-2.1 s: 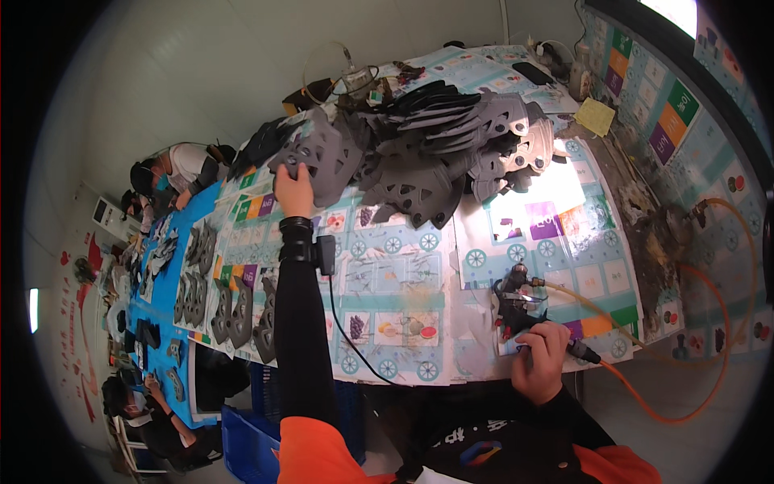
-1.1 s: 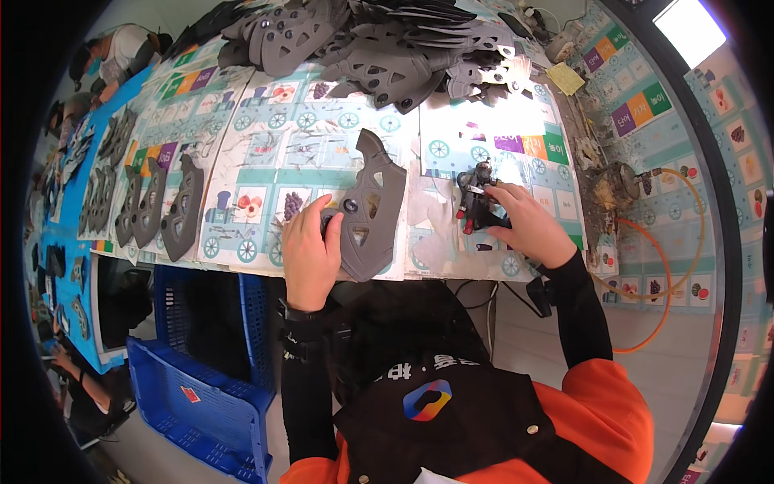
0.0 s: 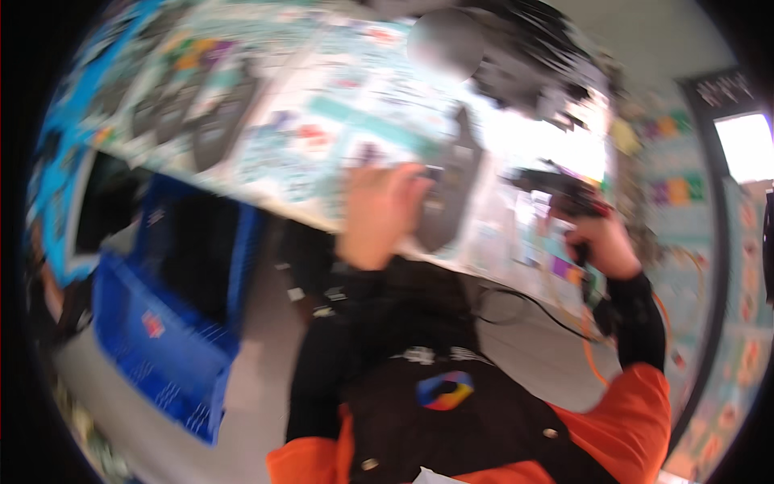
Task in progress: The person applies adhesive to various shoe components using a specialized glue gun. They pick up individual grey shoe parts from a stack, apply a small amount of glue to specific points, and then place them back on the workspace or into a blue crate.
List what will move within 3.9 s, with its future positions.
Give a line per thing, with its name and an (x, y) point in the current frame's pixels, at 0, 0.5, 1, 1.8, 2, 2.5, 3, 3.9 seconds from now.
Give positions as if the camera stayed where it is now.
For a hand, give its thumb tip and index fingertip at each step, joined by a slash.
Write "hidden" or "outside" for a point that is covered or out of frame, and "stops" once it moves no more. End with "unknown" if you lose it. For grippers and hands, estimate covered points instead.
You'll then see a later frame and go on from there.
black and red glue spray gun: (566, 194) (519, 225) (506, 231) (514, 225) (518, 221) (524, 207) (525, 191) (528, 172)
right hand: (571, 236)/(557, 218) (531, 259)/(503, 237) (511, 263)/(497, 245) (517, 259)/(503, 231) (519, 256)/(510, 218) (523, 239)/(515, 214) (531, 228)/(520, 211) (530, 205)/(522, 194)

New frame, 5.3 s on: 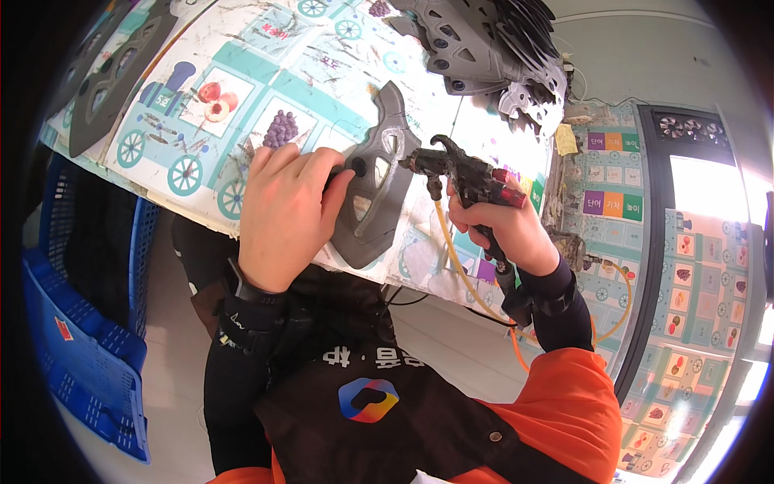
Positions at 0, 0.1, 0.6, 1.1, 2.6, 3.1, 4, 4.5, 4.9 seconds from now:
black and red glue spray gun: (468, 175) (470, 180) (462, 178) (453, 190) (431, 232) (470, 219) (462, 216) stops
grey perforated shoe part: (380, 174) (379, 174) (380, 174) (380, 173) (383, 175) (377, 175) outside stops
grey perforated shoe part: hidden hidden hidden hidden hidden hidden hidden (450, 40) (465, 27)
right hand: (463, 216)/(451, 193) (464, 220)/(452, 199) (455, 218)/(445, 195) (451, 234)/(438, 208) (433, 273)/(415, 228) (470, 262)/(462, 216) (455, 272)/(468, 260) (454, 271)/(467, 263) (459, 272)/(473, 262)

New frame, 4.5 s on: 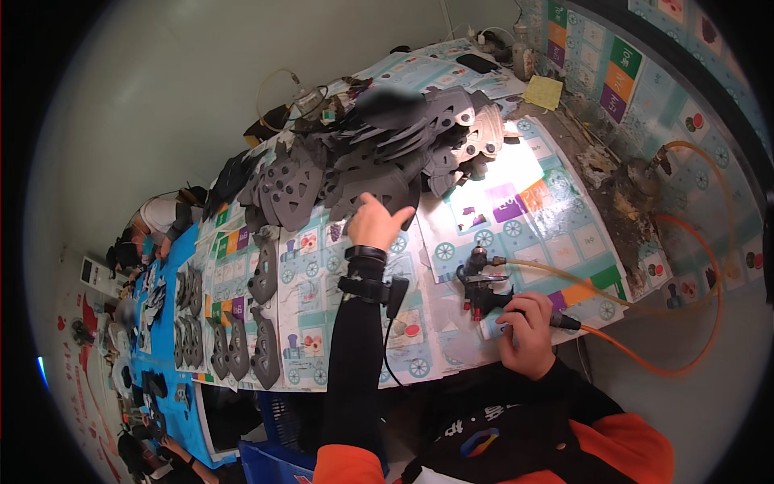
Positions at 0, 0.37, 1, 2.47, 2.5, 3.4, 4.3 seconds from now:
black and red glue spray gun: (484, 288) (484, 288) (490, 269) (416, 347) (415, 346) (413, 321) (411, 298)
grey perforated shoe part: (377, 190) (352, 200) (401, 323) (386, 327) (386, 326) (386, 326) hidden
left hand: (411, 210)/(367, 206) (337, 235)/(339, 219) (381, 349)/(358, 331) (383, 341)/(366, 335) stops
right hand: (511, 330)/(505, 321) (512, 328)/(505, 319) (508, 287)/(496, 261) (430, 364)/(427, 358) (430, 363)/(427, 357) (429, 341)/(428, 333) (437, 321)/(433, 322)

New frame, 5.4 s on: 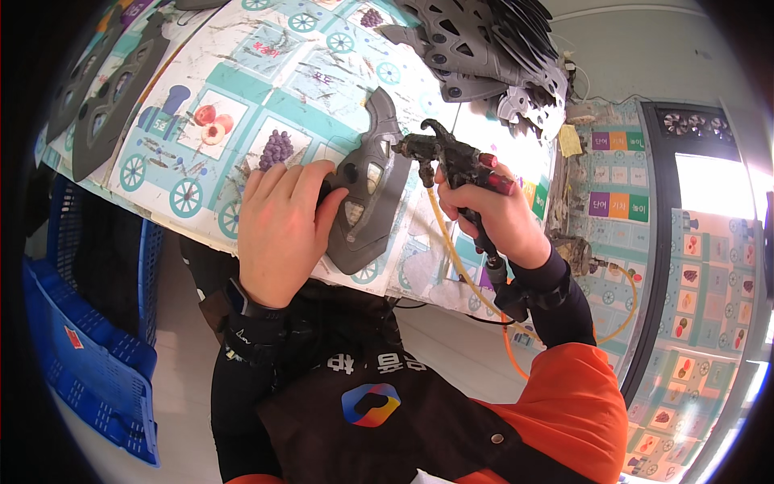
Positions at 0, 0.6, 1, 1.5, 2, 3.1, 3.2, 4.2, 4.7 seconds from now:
black and red glue spray gun: (457, 161) (452, 171) (457, 188) (445, 182) (438, 201) (418, 229) (418, 228) (494, 204) (499, 216)
grey perforated shoe part: (373, 180) (372, 180) (372, 180) (371, 180) (371, 179) (374, 181) (374, 180) (343, 141) hidden
right hand: (450, 200)/(442, 191) (446, 206)/(438, 199) (453, 221)/(441, 210) (437, 218)/(431, 206) (432, 234)/(427, 224) (417, 268)/(405, 222) (417, 270)/(405, 225) (483, 228)/(497, 198) (457, 269)/(465, 256)

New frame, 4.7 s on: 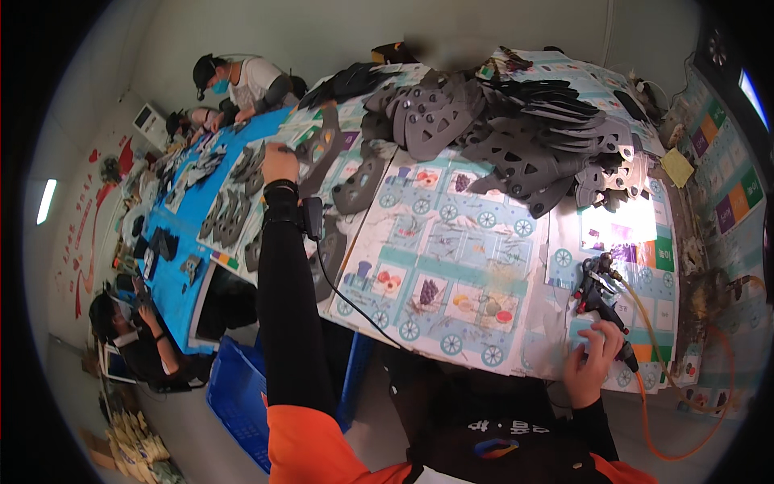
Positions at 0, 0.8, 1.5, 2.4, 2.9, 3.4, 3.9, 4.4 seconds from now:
black and red glue spray gun: (599, 294) (599, 294) (599, 294) (596, 285) (584, 287) (531, 326) (529, 332) (524, 339)
grey perforated shoe part: (319, 151) (321, 166) (323, 181) (323, 181) (323, 181) (323, 181) hidden hidden
grey perforated shoe part: hidden hidden (496, 137) (489, 299) (500, 299) (489, 298) stops
left hand: (284, 150)/(280, 143) (399, 136)/(386, 128) (481, 132)/(471, 127) (458, 310)/(443, 287) (468, 313)/(458, 298) (473, 315)/(466, 302) stops
right hand: (586, 350)/(586, 337) (575, 355)/(575, 344) (568, 355)/(570, 351) (595, 317)/(609, 281) (595, 318)/(574, 300) (541, 347)/(529, 338) (545, 354)/(531, 346) (535, 364)/(527, 350)

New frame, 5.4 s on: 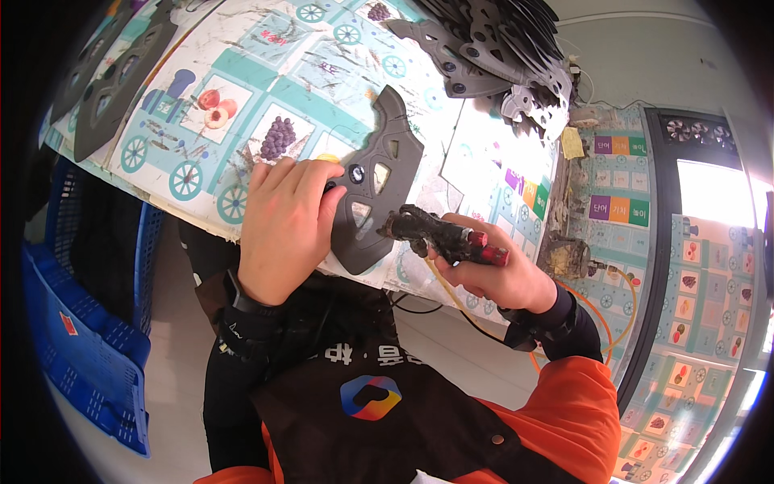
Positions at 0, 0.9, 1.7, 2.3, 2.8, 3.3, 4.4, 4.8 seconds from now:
black and red glue spray gun: (445, 237) (466, 203) (474, 178) (471, 161) (462, 160) (462, 180) (450, 189) (447, 206)
right hand: (447, 275)/(429, 240) (465, 246)/(450, 225) (470, 219)/(455, 197) (465, 203)/(454, 185) (454, 199)/(444, 185) (458, 220)/(445, 203) (446, 231)/(435, 211) (448, 250)/(430, 216)

